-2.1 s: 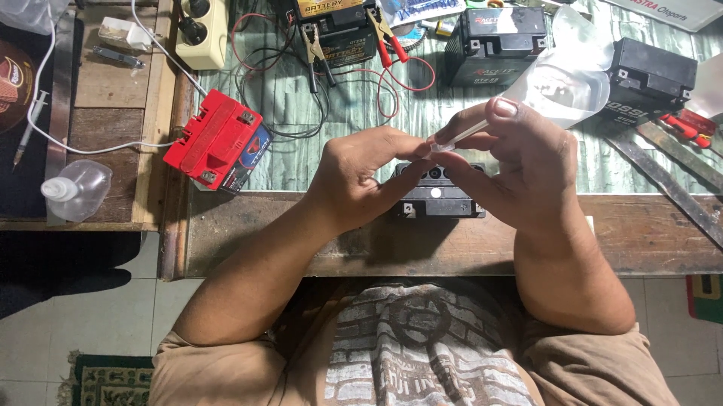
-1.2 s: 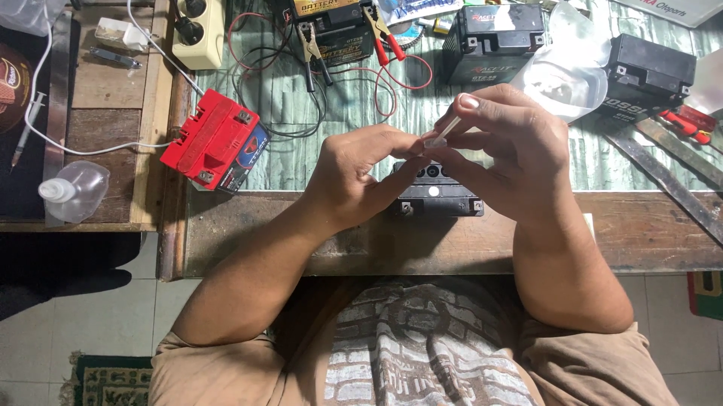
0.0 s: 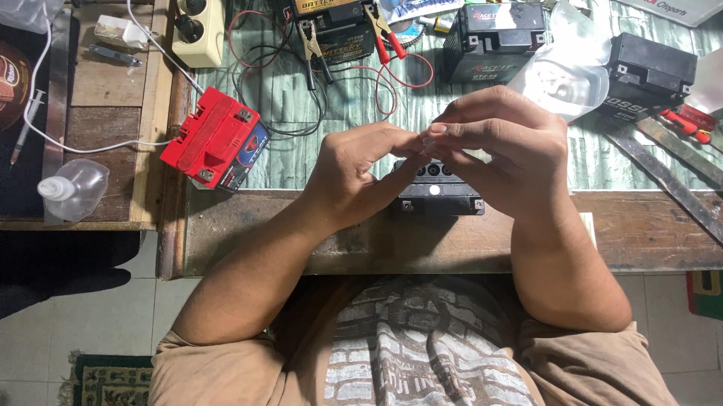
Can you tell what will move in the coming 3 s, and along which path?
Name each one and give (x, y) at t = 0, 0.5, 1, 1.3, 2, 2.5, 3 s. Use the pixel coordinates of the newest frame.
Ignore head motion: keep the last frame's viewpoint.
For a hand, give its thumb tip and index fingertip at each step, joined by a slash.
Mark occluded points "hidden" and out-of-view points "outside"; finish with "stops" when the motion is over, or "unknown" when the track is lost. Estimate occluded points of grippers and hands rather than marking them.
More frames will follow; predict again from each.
small clear plastic syringe: (429, 142) (433, 140) (703, 23) (668, 5) (623, 14) (618, 20) (614, 28)
left hand: (426, 159)/(431, 142) (440, 157)/(442, 144) (685, 53)/(713, 1) (661, 39)/outside (629, 31)/(634, 4) (633, 27)/(624, 13) (636, 30)/(624, 18)
right hand: (429, 143)/(433, 133) (440, 149)/(448, 127) (695, 9)/outside outside outside outside outside

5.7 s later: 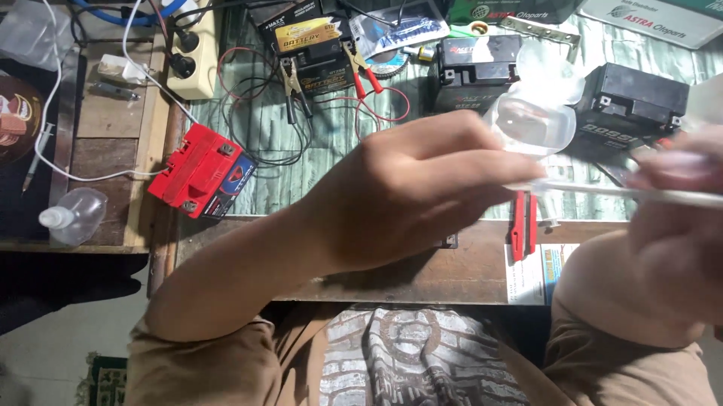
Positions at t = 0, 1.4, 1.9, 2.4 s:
small clear plastic syringe: (540, 185) (396, 173) stops
left hand: (505, 190)/(535, 167) (396, 188)/(406, 169) (397, 187)/(403, 171) (398, 183)/(402, 175)
right hand: (667, 225)/(668, 156) (399, 171)/(398, 159) (403, 160)/(400, 157) (412, 161)/(419, 132)

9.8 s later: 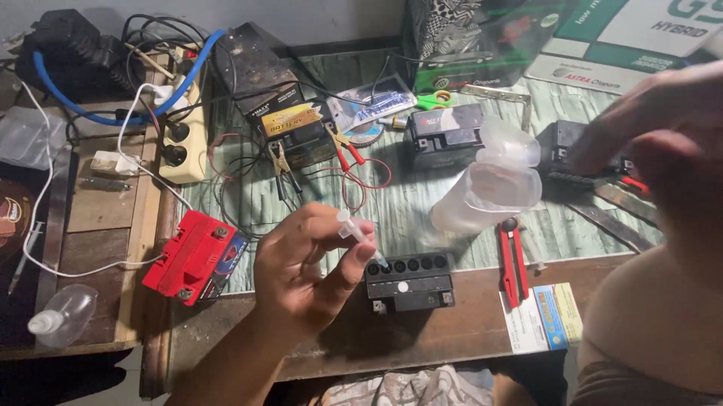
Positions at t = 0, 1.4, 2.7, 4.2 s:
small clear plastic syringe: (361, 237) (522, 142) (526, 153) (535, 153)
left hand: (366, 248)/(361, 237) (520, 161)/(527, 143) (517, 169)/(521, 150) (527, 177)/(522, 165)
right hand: (592, 160)/(558, 158) (524, 123)/(533, 128) (547, 104)/(593, 101) (517, 166)/(570, 104)

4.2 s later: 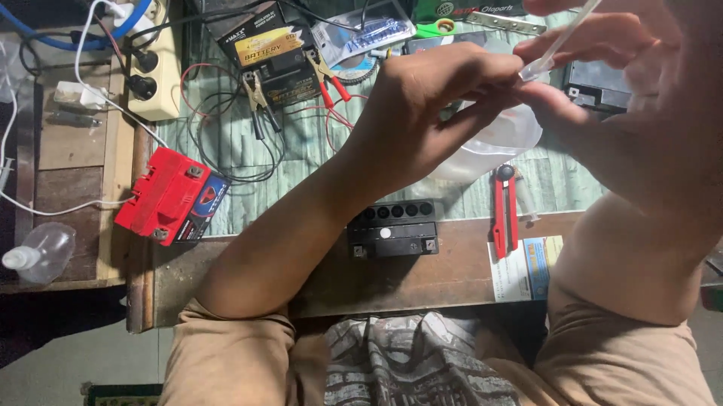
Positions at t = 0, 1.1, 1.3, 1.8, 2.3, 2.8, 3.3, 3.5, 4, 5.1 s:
small clear plastic syringe: (532, 71) (385, 185) (382, 187) (376, 186) (359, 193) (348, 193) (351, 190) stops
left hand: (519, 101)/(513, 84) (384, 202)/(387, 186) (378, 200)/(380, 194) (375, 199)/(375, 192) (355, 204)/(356, 194) (347, 203)/(348, 194) (348, 203)/(350, 195) (350, 203)/(349, 193) (352, 201)/(351, 190) (351, 201)/(355, 182)
right hand: (511, 92)/(581, 5) (386, 200)/(435, 145) (387, 203)/(419, 145) (385, 203)/(407, 139) (368, 204)/(399, 157) (358, 205)/(377, 155) (361, 205)/(375, 156) (360, 199)/(373, 149) (349, 190)/(364, 153) (352, 191)/(362, 169)

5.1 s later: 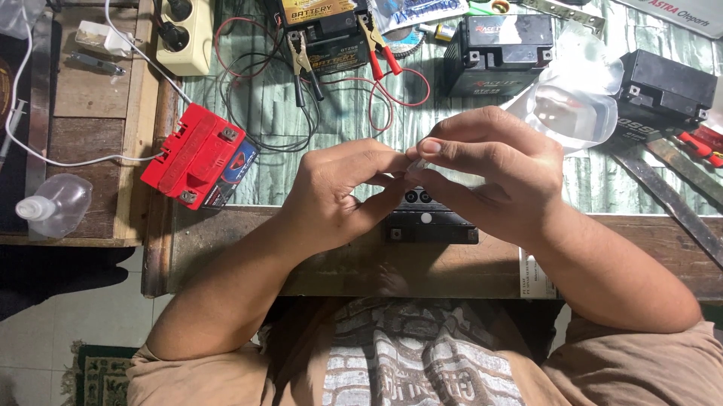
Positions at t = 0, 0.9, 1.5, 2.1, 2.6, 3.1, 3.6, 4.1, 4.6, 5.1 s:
small clear plastic syringe: (415, 166) (409, 168) (474, 175) (682, 56) (633, 47) (629, 58) (625, 61) (623, 64) stops
left hand: (410, 183)/(419, 163) (408, 181)/(414, 172) (472, 198)/(485, 172) (661, 94)/(705, 40) (633, 70)/(638, 44) (644, 73)/(634, 59) (638, 74)/(624, 64) (628, 78)/(619, 71) (618, 88)/(608, 80) (614, 91)/(611, 80)
right hand: (413, 172)/(434, 149) (410, 169)/(419, 155) (486, 192)/(506, 165) (671, 30)/outside (631, 14)/(687, 5) (640, 9)/(706, 1) (646, 6)/outside outside outside outside

